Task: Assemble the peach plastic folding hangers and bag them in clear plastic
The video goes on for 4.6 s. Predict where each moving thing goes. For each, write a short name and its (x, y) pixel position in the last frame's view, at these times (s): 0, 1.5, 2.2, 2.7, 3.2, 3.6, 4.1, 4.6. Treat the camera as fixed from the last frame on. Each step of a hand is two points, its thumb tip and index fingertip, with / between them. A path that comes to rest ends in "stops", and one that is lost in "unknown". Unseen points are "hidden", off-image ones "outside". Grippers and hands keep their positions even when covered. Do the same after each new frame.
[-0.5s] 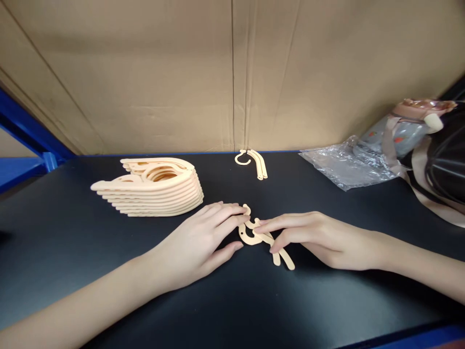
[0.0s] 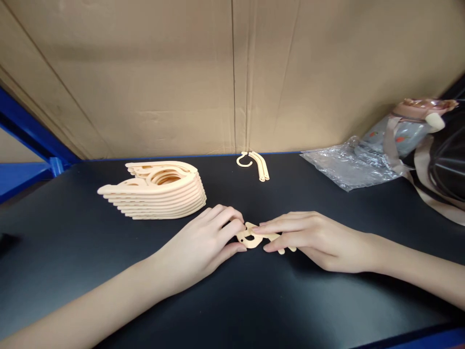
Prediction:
peach plastic hanger hook: (238, 160) (238, 160) (238, 160) (238, 160) (224, 172) (240, 200) (256, 202) (285, 206)
peach curved hanger arm: (259, 164) (258, 163) (264, 194) (274, 184) (275, 184) (276, 184) (276, 184) (284, 184)
peach curved hanger arm: (264, 163) (262, 162) (264, 188) (273, 179) (278, 179) (282, 179) stops
peach S-shaped hanger extension: (260, 231) (260, 223) (263, 236) (262, 236) (262, 236) (262, 237) stops
peach S-shaped hanger extension: (264, 238) (261, 235) (267, 239) (266, 247) (266, 248) (267, 249) (270, 252) (270, 254)
left hand: (242, 242)/(245, 239) (241, 242)/(249, 245) (243, 249)/(251, 250) (235, 242)/(250, 250) (248, 264)/(251, 248) (247, 257)/(252, 251) (251, 254)/(257, 246) (262, 193)/(261, 191)
right hand: (294, 239)/(265, 256) (256, 170)/(258, 160) (282, 193)/(268, 197) (278, 182)/(271, 184) (238, 177)/(233, 177) (255, 218)/(249, 217) (269, 227)/(270, 224) (309, 212)/(293, 207)

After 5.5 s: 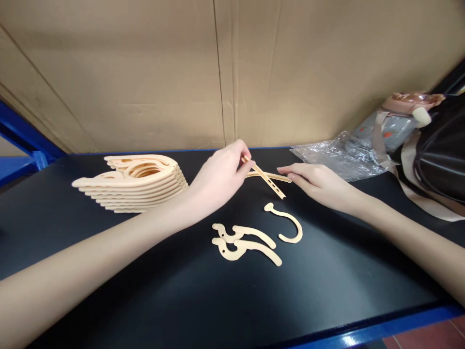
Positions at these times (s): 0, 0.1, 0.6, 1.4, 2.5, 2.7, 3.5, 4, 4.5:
peach plastic hanger hook: (295, 221) (295, 221) (295, 221) (280, 230) (247, 186) (250, 181) (249, 185) stops
peach curved hanger arm: (265, 178) (260, 169) (208, 206) (187, 216) (196, 216) (196, 218) (205, 218) stops
peach curved hanger arm: (275, 176) (271, 177) (256, 196) (238, 204) stops
left hand: (252, 163)/(249, 165) (255, 150)/(250, 152) (223, 187)/(231, 194) (216, 216)/(206, 231) (222, 220)/(215, 232) (226, 222)/(220, 228) (232, 224)/(227, 227) stops
right hand: (289, 176)/(277, 172) (287, 181)/(275, 178) (281, 202)/(266, 203) (287, 212)/(282, 218) (241, 204)/(235, 190) (244, 198)/(237, 184) (243, 202)/(236, 186) (242, 205)/(236, 191) (241, 206)/(238, 192)

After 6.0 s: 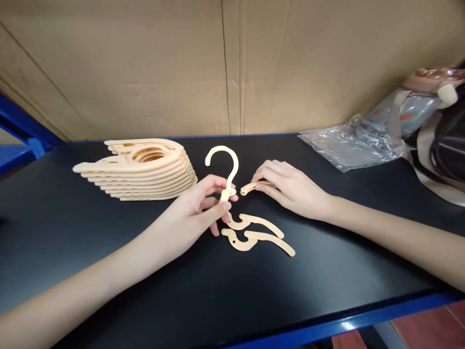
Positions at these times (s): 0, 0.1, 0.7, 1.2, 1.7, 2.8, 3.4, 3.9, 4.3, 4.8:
peach plastic hanger hook: (234, 158) (234, 159) (232, 164) (239, 170) (241, 169) (240, 173) (250, 172) (243, 164) (257, 152) (254, 165)
peach curved hanger arm: (217, 209) (214, 212) (202, 223) (204, 226) (206, 225) (216, 227) (188, 222) (192, 217) (242, 203) (249, 201)
peach curved hanger arm: (257, 184) (257, 184) (254, 200) (255, 197) (254, 203) (262, 210) (265, 199) (256, 171) (264, 149) (255, 159)
left hand: (236, 202)/(234, 194) (236, 199)/(237, 192) (230, 191)/(234, 191) (237, 198)/(242, 198) (237, 202)/(245, 199) (243, 209)/(246, 221) (236, 210)/(239, 224) (238, 216)/(243, 212) (235, 210)/(242, 201) (225, 201)/(239, 195)
right hand: (257, 186)/(255, 188) (257, 185)/(254, 187) (250, 209)/(260, 203) (252, 202)/(260, 199) (252, 207)/(262, 203) (248, 219)/(274, 211) (247, 214)/(262, 198) (248, 210)/(246, 184) (266, 177)/(266, 177) (271, 177)/(265, 184)

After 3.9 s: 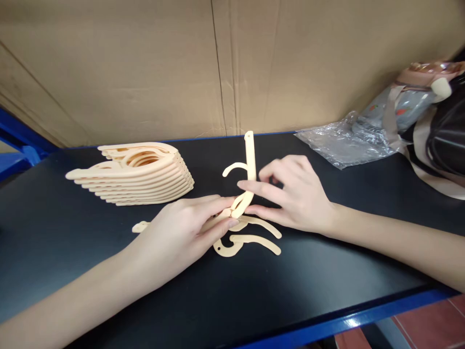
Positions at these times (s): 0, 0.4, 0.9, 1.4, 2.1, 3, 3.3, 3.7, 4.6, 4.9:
peach plastic hanger hook: (238, 166) (252, 152) (249, 165) (248, 176) (264, 185) hidden hidden hidden hidden (262, 186)
peach curved hanger arm: (187, 221) (238, 205) (246, 202) (252, 201) (260, 198) (262, 198) (261, 197) (250, 199) (250, 198) (255, 198)
peach curved hanger arm: (251, 172) (259, 149) (251, 159) (249, 172) (253, 176) (256, 174) (254, 174) (255, 174) (260, 175) (251, 175)
peach S-shaped hanger extension: (248, 220) (248, 220) (248, 220) (248, 220) (248, 220) (247, 204) (246, 201) (249, 213) (241, 210) (236, 217)
left hand: (235, 218)/(240, 214) (231, 212)/(238, 203) (221, 203)/(236, 196) (213, 205)/(243, 202) (224, 216)/(235, 213) (226, 211)/(236, 210) (229, 219)/(240, 217) (244, 243)/(247, 243) (244, 239)/(258, 238) (225, 224)/(256, 227)
right hand: (245, 211)/(241, 186) (262, 177)/(262, 177) (268, 177)/(262, 185) (271, 180)/(261, 185) (262, 185)/(257, 190) (257, 198)/(259, 203) (261, 188)/(251, 193) (256, 198)/(249, 202) (253, 206)/(243, 209) (255, 192)/(247, 192)

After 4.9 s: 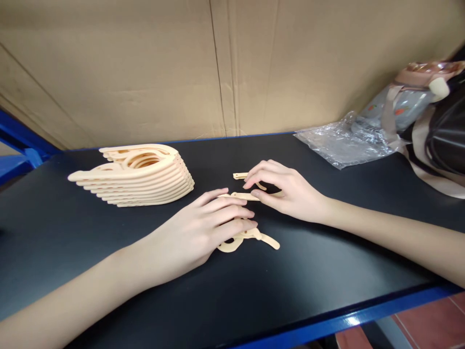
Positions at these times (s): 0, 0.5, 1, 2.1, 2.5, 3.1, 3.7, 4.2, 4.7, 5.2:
peach plastic hanger hook: (262, 186) (262, 188) (264, 192) (265, 193) (263, 195) (263, 195) (264, 195) (263, 196) stops
peach curved hanger arm: (254, 198) (261, 200) (260, 203) (258, 205) (258, 208) stops
peach S-shaped hanger extension: (236, 217) (232, 222) (217, 216) (222, 210) (221, 215) (222, 215) (220, 212) (221, 215) (223, 216) (225, 218)
left hand: (225, 224)/(256, 227) (236, 226)/(233, 232) (221, 215)/(223, 216) (234, 211)/(226, 221) (239, 214)/(221, 223) (231, 214)/(218, 224) (233, 210)/(213, 224) (239, 220)/(214, 225) stops
right hand: (254, 192)/(247, 193) (250, 210)/(253, 205) (256, 215)/(260, 209) (259, 218)/(263, 210) (258, 221)/(261, 215) (257, 221)/(262, 215) (258, 222)/(263, 214) (257, 224)/(263, 215) (257, 224)/(261, 216) (254, 225)/(257, 216)

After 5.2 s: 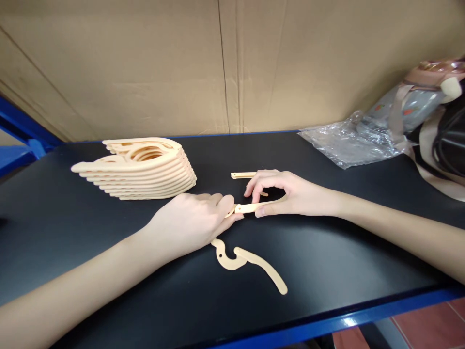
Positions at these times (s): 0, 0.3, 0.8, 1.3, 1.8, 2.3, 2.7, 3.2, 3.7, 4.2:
peach plastic hanger hook: (264, 194) (264, 194) (265, 194) (265, 195) (265, 177) (264, 164) (265, 165) (261, 186) (269, 194) (252, 202)
peach curved hanger arm: (260, 206) (260, 207) (260, 208) (261, 209) (264, 208) (260, 205) (250, 208) (255, 207) (253, 210) (228, 212)
peach curved hanger arm: (251, 174) (251, 175) (250, 176) (250, 176) (251, 176) (274, 161) (282, 166) (278, 178) (285, 199) (266, 215)
peach S-shaped hanger extension: (227, 214) (226, 216) (228, 217) (228, 220) (232, 216) (247, 195) (244, 204) (242, 196) (246, 193) (233, 193)
left hand: (240, 213)/(215, 220) (240, 215)/(218, 218) (240, 215)/(219, 220) (240, 215)/(221, 221) (236, 216)/(228, 220) (223, 207)/(239, 211) (234, 216)/(235, 214) (229, 198)/(230, 198) (240, 212)/(242, 192) (237, 209)/(232, 195)
right hand: (257, 221)/(259, 213) (259, 222)/(257, 216) (259, 222)/(257, 217) (260, 222)/(257, 217) (264, 222)/(259, 214) (274, 172)/(258, 166) (267, 169)/(264, 168) (267, 183)/(258, 189) (261, 190)/(257, 190) (261, 205)/(255, 210)

